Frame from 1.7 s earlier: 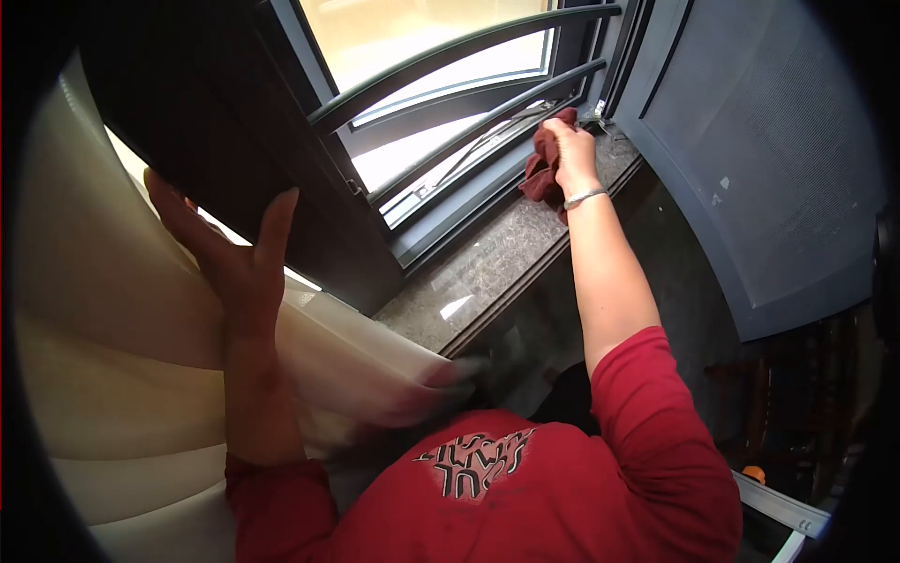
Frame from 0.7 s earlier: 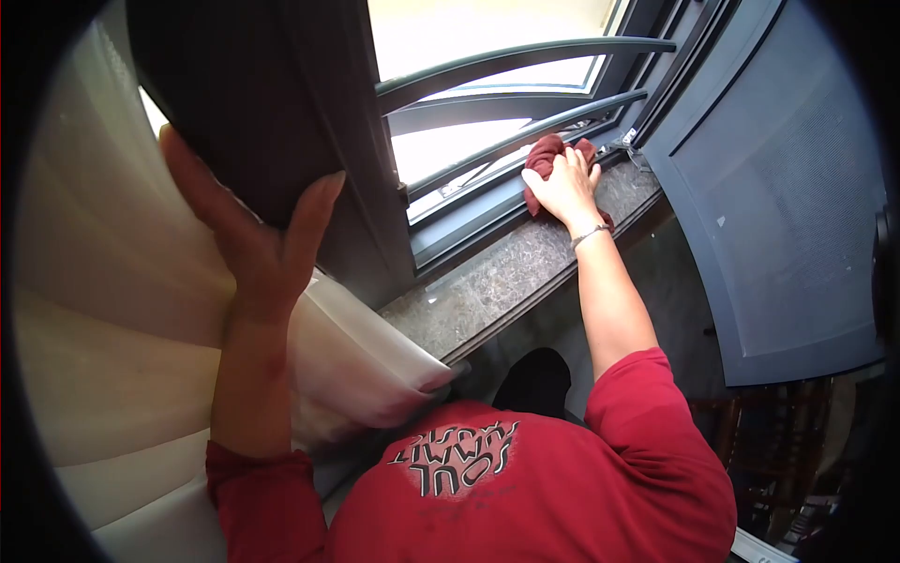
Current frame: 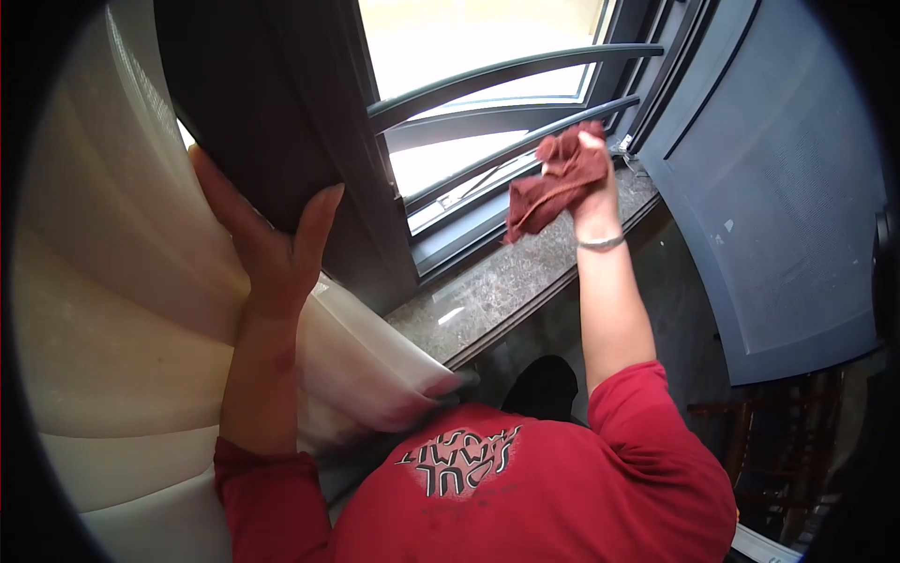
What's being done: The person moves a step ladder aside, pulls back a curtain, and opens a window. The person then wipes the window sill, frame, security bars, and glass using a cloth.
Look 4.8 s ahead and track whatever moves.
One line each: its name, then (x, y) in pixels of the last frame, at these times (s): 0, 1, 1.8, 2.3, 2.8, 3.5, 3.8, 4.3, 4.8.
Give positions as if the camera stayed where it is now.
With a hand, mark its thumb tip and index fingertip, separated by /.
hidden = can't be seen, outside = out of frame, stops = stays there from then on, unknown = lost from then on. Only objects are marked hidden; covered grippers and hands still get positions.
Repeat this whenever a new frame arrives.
dark red cloth: (554, 180) (445, 128) (403, 71) (428, 115) (504, 130) (577, 195) (435, 281) (538, 228) (525, 251)
sheer white curtain: (148, 310) (148, 310) (148, 310) (148, 310) (148, 310) (148, 310) (134, 300) (59, 224) (177, 28)
right hand: (581, 131)/(569, 136) (417, 87)/(418, 96) (419, 70)/(424, 61) (435, 70)/(447, 69) (459, 128)/(478, 94) (536, 207)/(574, 183) (408, 325)/(428, 276) (522, 258)/(539, 223) (515, 270)/(522, 240)

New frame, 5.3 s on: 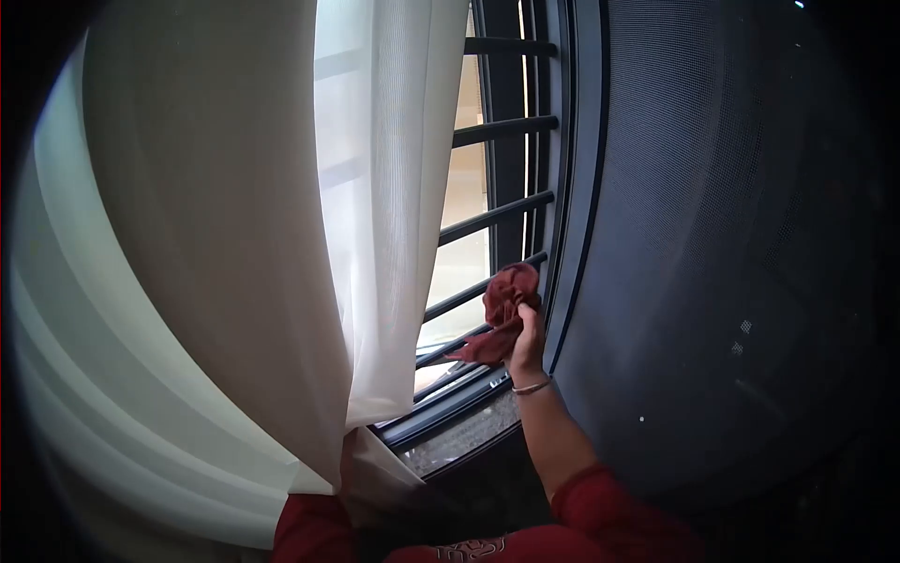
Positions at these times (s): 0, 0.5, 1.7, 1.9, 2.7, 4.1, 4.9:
dark red cloth: (506, 307) (436, 246) outside outside outside outside (447, 65)
sheer white curtain: (246, 267) (142, 307) (56, 198) stops
left hand: (335, 345)/(336, 331) (212, 385)/(220, 350) (207, 229)/(160, 212) (209, 229)/(159, 206) (164, 243)/(178, 201) (193, 223)/(156, 210) (200, 212)/(156, 200)
right hand: (517, 306)/(504, 289) (420, 216)/(431, 208) outside outside outside outside (480, 36)/(468, 27)

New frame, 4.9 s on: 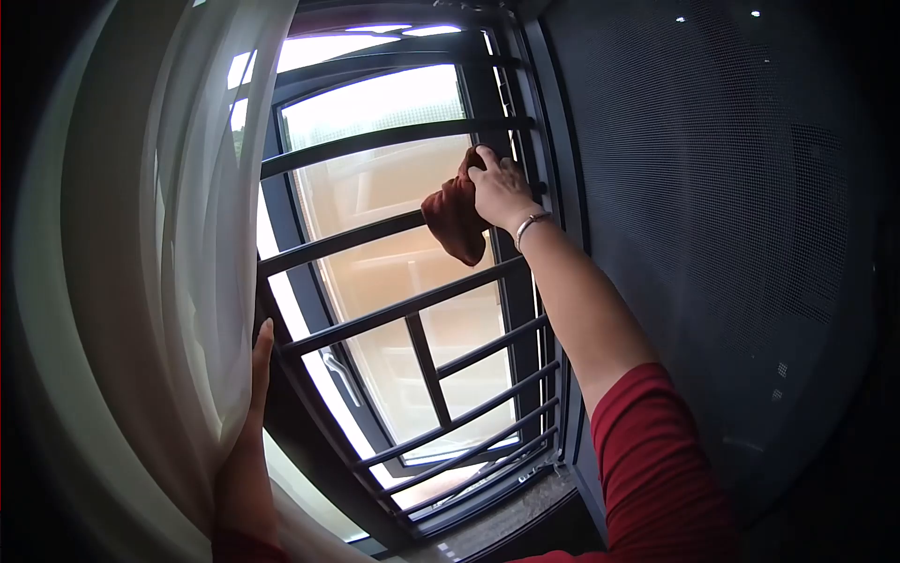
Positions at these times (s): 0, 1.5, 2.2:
dark red cloth: (457, 211) (507, 465) (520, 556)
left hand: (264, 326)/(222, 308) (222, 312)/(211, 280) (215, 360)/(154, 340)
right hand: (480, 183)/(470, 174) (530, 449)/(528, 437) (519, 542)/(516, 542)

